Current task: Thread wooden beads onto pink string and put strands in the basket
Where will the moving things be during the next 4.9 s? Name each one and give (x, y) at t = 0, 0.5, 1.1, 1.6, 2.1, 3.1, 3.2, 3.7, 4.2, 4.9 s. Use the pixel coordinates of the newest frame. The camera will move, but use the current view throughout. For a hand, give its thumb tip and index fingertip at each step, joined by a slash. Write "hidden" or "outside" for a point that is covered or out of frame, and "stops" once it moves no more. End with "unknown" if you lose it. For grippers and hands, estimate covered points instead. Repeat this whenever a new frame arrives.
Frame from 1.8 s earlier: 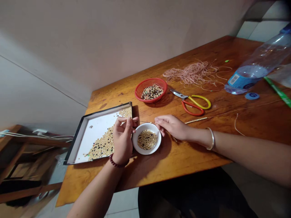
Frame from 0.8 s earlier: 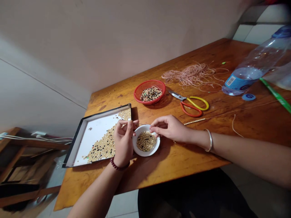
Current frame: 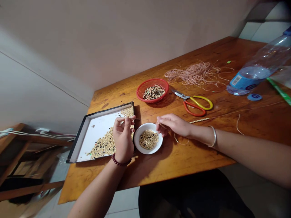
pink string threaded with wooden beads: (191, 122) (176, 137) (176, 137) (175, 138) (176, 138) (176, 138) (176, 138) (176, 138) (176, 138) (190, 123)
left hand: (129, 118)/(129, 122) (127, 117)/(126, 120) (126, 117)/(125, 120) (121, 117)/(121, 120) (119, 117)/(120, 119) (137, 119)/(134, 120) (138, 120)/(136, 120) (140, 121)/(137, 120) (141, 124)/(141, 123) (150, 129)/(152, 128)
right hand: (155, 118)/(156, 131) (156, 123)/(155, 126) (156, 127)/(158, 133) (156, 119)/(156, 129) (156, 116)/(162, 125) (155, 118)/(159, 127) (155, 119)/(158, 127) (153, 121)/(158, 129) (155, 118)/(159, 127) (154, 129)/(158, 138)

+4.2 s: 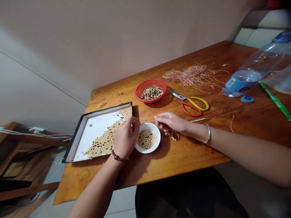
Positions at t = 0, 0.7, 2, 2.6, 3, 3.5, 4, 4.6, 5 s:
pink string threaded with wooden beads: (174, 137) (188, 122) (181, 126) (194, 127) (217, 131) (222, 143) (230, 146) (209, 135) (208, 132)
left hand: (139, 123)/(140, 122) (149, 128)/(151, 128) (145, 126)/(145, 126) (128, 122)/(129, 124) (107, 132)/(109, 134) (129, 154)/(130, 151) (194, 93)/(181, 103) (185, 65)/(181, 71) (197, 103)/(192, 102)
right hand: (153, 117)/(158, 126) (152, 128)/(156, 137) unknown

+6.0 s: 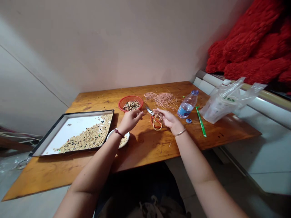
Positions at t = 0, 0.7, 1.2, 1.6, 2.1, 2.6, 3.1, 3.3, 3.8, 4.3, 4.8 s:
pink string threaded with wooden beads: (158, 130) (158, 128) (160, 131) (160, 132) (155, 131) (147, 130) (149, 125) (150, 126) (153, 129) stops
left hand: (144, 113)/(143, 117) (144, 113)/(143, 117) (146, 117)/(145, 118) (153, 118)/(150, 121) (139, 114)/(139, 115) (122, 119)/(122, 120) (116, 130)/(105, 124) (120, 137)/(114, 130) (120, 143)/(120, 133) (122, 139)/(121, 137) (131, 145)/(127, 138)
right hand: (157, 110)/(154, 110) (155, 112)/(152, 112) (150, 117)/(147, 119) (148, 123)/(148, 126) (152, 113)/(148, 113) (161, 106)/(161, 103) (169, 102)/(169, 101) stops

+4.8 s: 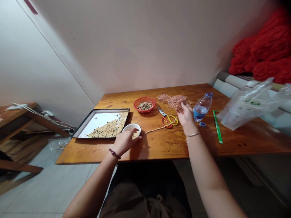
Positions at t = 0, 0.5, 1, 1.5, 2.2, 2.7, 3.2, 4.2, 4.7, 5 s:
pink string threaded with wooden beads: (161, 128) (164, 127) (164, 127) (164, 127) (160, 128) (152, 130) (152, 131) (151, 131) (151, 131) (153, 130)
left hand: (141, 137)/(138, 132) (149, 132)/(147, 131) (148, 129)/(148, 130) (140, 127)/(140, 127) (146, 128)/(145, 129) (150, 127)/(149, 129) (144, 128)/(144, 126) (139, 141)/(137, 141) (138, 141)/(136, 142) (131, 134)/(131, 134)
right hand: (181, 104)/(182, 101) (181, 103)/(182, 101) (181, 103)/(181, 101) (184, 103)/(185, 101) (164, 115)/(162, 116) (151, 129)/(150, 131) (152, 131)/(150, 132) (153, 131)/(152, 132) (153, 128)/(152, 130) (149, 125)/(150, 127)

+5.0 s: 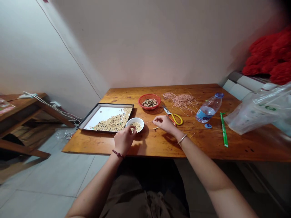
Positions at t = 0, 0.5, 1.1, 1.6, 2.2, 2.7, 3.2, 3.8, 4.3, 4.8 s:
pink string threaded with wooden beads: (156, 128) (152, 127) (160, 127) (160, 124) (160, 122) (153, 124) (153, 124) (152, 125) (153, 123) (156, 121)
left hand: (135, 130)/(134, 129) (138, 122)/(137, 122) (140, 118)/(139, 119) (145, 131)/(145, 131) (149, 136)/(148, 136) (148, 137)/(147, 135) (147, 137)/(147, 134) (147, 138)/(148, 136) (147, 139)/(149, 137) unknown
right hand: (153, 122)/(153, 124) (146, 120)/(146, 122) (155, 110)/(152, 111) (161, 105)/(161, 103) (158, 105)/(156, 104) (152, 112)/(148, 111) (153, 117)/(149, 115) (155, 119)/(152, 119) (159, 118)/(157, 117) (160, 117)/(159, 116)

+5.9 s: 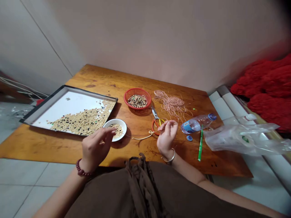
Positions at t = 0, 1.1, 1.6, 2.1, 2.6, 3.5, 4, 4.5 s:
pink string threaded with wooden beads: (146, 137) (138, 140) (140, 139) (142, 139) (142, 139) (142, 136) (145, 134) (145, 135)
left hand: (113, 133)/(115, 131) (141, 120)/(140, 118) (141, 124)/(143, 128) (143, 127)/(144, 127) (136, 124)/(137, 125) (121, 118)/(122, 118) (124, 117)/(124, 118) (124, 122)/(124, 122)
right hand: (169, 123)/(169, 124) (138, 132)/(137, 134) (143, 125)/(141, 127) (144, 125)/(142, 127) (146, 123)/(145, 124) (151, 119)/(150, 120) (149, 118)/(149, 119) (151, 116)/(151, 118)

